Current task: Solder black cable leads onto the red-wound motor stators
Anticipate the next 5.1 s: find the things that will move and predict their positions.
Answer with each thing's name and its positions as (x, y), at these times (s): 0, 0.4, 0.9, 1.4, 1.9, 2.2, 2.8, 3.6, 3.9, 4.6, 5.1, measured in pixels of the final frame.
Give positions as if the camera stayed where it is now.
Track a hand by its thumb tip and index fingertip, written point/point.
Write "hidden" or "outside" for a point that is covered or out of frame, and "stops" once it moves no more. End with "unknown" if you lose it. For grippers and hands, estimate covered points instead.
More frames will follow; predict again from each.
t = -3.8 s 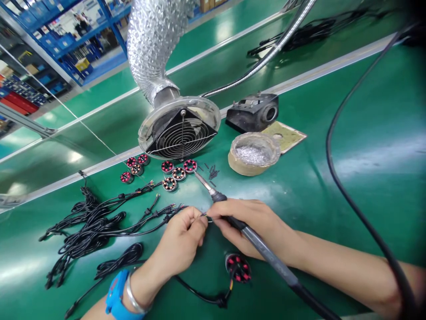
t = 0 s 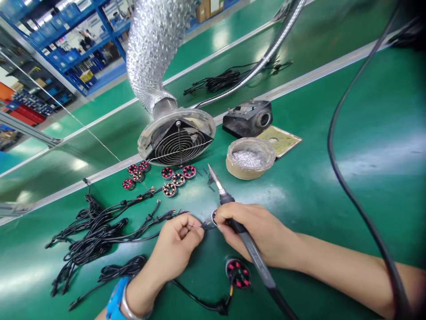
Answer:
soldering iron: (246, 240) (240, 251) (246, 240) (297, 244) (304, 246) (305, 249) (305, 253) (304, 264) (305, 269) (313, 266) (311, 270)
left hand: (208, 230)/(200, 236) (204, 239)/(211, 238) (209, 226)/(210, 239) (210, 222)/(208, 237) stops
right hand: (226, 223)/(219, 227) (219, 237)/(210, 243) (223, 225)/(213, 228) (251, 231)/(228, 206) (263, 241)/(245, 238) (264, 243)/(244, 241) (264, 246)/(245, 242) (266, 250)/(244, 246) (267, 255)/(243, 249) (269, 251)/(245, 242) (267, 250)/(249, 253)

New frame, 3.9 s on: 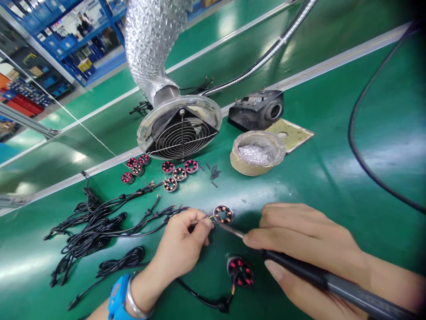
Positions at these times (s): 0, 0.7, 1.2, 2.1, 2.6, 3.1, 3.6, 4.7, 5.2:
soldering iron: (321, 278) (332, 277) (328, 279) (333, 279) (334, 279) (292, 231) (239, 232) (243, 232) (242, 230)
copper-wound motor stator: (223, 215) (223, 215) (223, 215) (223, 215) (223, 215) (223, 215) (214, 219) hidden hidden
left hand: (211, 218)/(209, 234) (210, 218)/(207, 235) (212, 220)/(209, 237) (211, 221)/(207, 237) (210, 220)/(207, 235) (207, 223)/(202, 226) (208, 226)/(206, 230) (214, 225)/(206, 235) (206, 221)/(202, 233)
right hand: (275, 259)/(249, 252) (278, 255)/(253, 245) (276, 253)/(256, 256) (278, 255)/(255, 250) (282, 254)/(257, 249) (248, 205)/(229, 199) (222, 220)/(210, 223) (225, 222)/(217, 228) (223, 219)/(214, 224)

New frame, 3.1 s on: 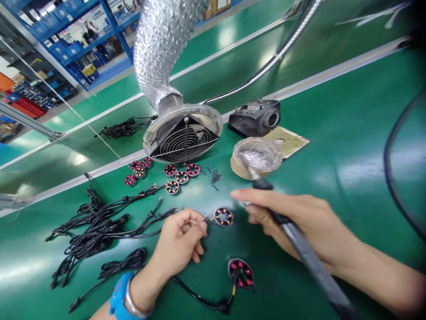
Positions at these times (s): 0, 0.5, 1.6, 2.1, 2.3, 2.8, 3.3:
soldering iron: (290, 229) (241, 232) (245, 232) (244, 231) (242, 230) (234, 228) (233, 225)
copper-wound motor stator: (224, 217) (216, 221) hidden hidden hidden hidden (215, 229)
coiled black cable: (124, 264) (123, 267) (138, 256) (134, 257) (132, 257) (122, 263) (115, 269)
left hand: (210, 224)/(204, 228) (211, 227)/(208, 231) (217, 225)/(208, 236) (209, 222)/(205, 234) (208, 219)/(206, 233) (199, 223)/(202, 235) (201, 227)/(206, 238)
right hand: (249, 206)/(231, 200) (224, 221)/(213, 224) (227, 223)/(219, 228) (225, 220)/(216, 224) (223, 221)/(214, 223) (215, 222)/(201, 219) (216, 226)/(204, 218)

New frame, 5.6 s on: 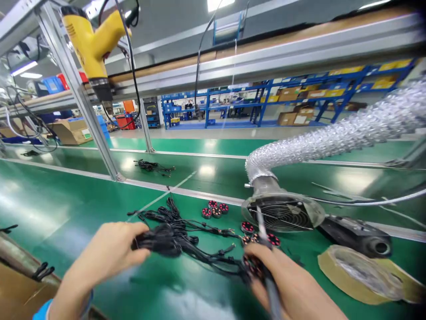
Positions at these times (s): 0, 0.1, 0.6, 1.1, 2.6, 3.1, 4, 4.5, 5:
soldering iron: (268, 271) (227, 222) (218, 162) (211, 160) outside (360, 311) outside outside outside
copper-wound motor stator: (253, 262) (218, 206) hidden hidden (251, 179) stops
red-wound stator with lead: (249, 268) (209, 209) hidden hidden (231, 176) stops
coiled black cable: (156, 240) (152, 205) (185, 158) (185, 162) stops
red-wound motor stator: (207, 212) (207, 212) (207, 212) (207, 212) (306, 294) (321, 287) outside (294, 319) (295, 314)
red-wound motor stator: (213, 204) (213, 204) (213, 204) (213, 204) (294, 298) (283, 282) (279, 272) stops
red-wound motor stator: (224, 208) (224, 208) (224, 208) (224, 208) (295, 285) (279, 255) stops
left hand: (143, 247)/(144, 242) (140, 211)/(138, 208) (178, 166)/(176, 162) (190, 186)/(188, 184) (325, 301)/(311, 283) (278, 274)/(293, 263) (286, 287)/(287, 309) (291, 296)/(280, 300) outside/(289, 319)
right hand: (241, 250)/(230, 238) (220, 216)/(215, 206) (212, 165)/(216, 163) (210, 161)/(214, 157) (407, 272)/(409, 270) (353, 305)/(336, 284) outside/(305, 298) outside/(302, 301) outside/(306, 297)

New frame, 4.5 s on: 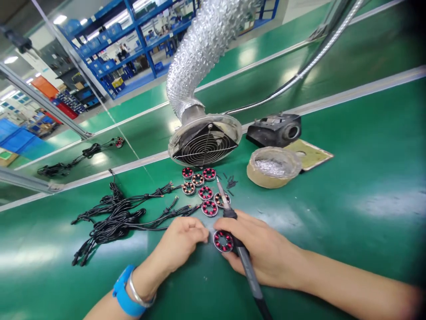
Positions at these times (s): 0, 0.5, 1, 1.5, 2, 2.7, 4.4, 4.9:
soldering iron: (241, 249) (242, 246) (240, 246) (239, 246) (241, 254) (240, 239) hidden hidden
coiled black cable: hidden hidden hidden hidden hidden (94, 238) (104, 237) (111, 261)
coiled black cable: hidden hidden hidden hidden hidden hidden (107, 243) (111, 276)
left hand: (208, 233)/(202, 241) (218, 251)/(209, 255) (220, 246)/(210, 254) (220, 242)/(206, 255) (216, 234)/(208, 250) (138, 228)/(140, 232) (109, 240)/(104, 229) (109, 258)/(117, 245)
right hand: (232, 244)/(217, 233) (233, 243)/(219, 227) (232, 243)/(219, 229) (232, 245)/(219, 230) (234, 248)/(217, 239) (228, 239)/(215, 223) unknown

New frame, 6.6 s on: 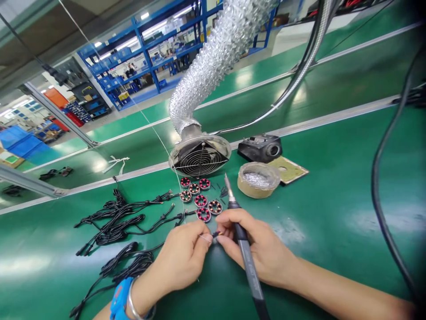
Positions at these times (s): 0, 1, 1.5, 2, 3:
soldering iron: (243, 242) (228, 247) (232, 237) (263, 232) (276, 229)
left hand: (208, 234)/(205, 247) (209, 232)/(211, 245) (208, 230)/(207, 243) (209, 226)/(206, 237) (210, 226)/(207, 238)
right hand: (222, 236)/(216, 223) (216, 237)/(204, 231) (215, 227)/(207, 221) (238, 224)/(222, 203) (247, 227)/(239, 228)

